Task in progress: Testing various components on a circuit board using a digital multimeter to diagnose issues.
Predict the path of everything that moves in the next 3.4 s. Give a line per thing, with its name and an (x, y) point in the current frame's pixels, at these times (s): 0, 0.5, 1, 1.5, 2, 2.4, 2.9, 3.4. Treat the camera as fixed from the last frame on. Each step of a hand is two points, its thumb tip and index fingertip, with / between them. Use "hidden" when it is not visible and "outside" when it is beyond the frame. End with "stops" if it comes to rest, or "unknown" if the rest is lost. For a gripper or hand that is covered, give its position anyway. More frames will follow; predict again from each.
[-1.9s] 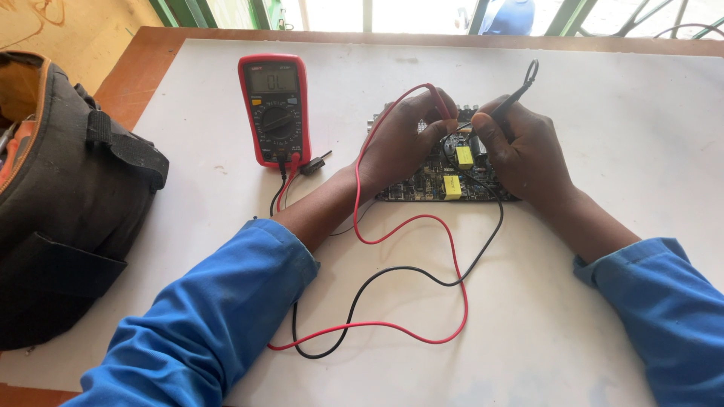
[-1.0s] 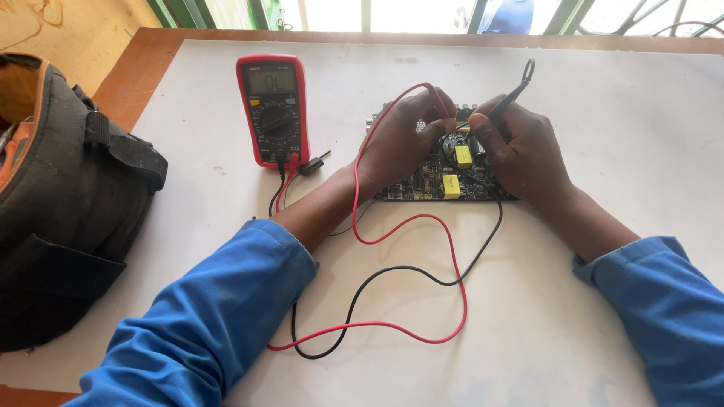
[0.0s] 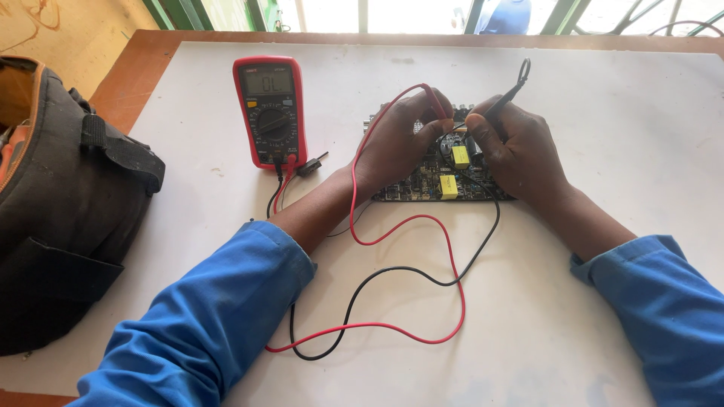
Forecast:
red multimeter probe: (436, 104) (436, 104) (436, 104) (425, 92) (402, 89) (402, 112) stops
left hand: (459, 116)/(458, 105) (458, 116)/(458, 105) (458, 116)/(458, 105) (445, 100)/(445, 96) (423, 100)/(423, 100) (417, 126)/(417, 126) (415, 120)/(414, 122) (415, 118)/(415, 119)
right hand: (472, 109)/(472, 120) (471, 110)/(470, 121) (471, 110)/(471, 120) (481, 107)/(477, 117) (487, 104)/(470, 99) (490, 101)/(476, 112) stops

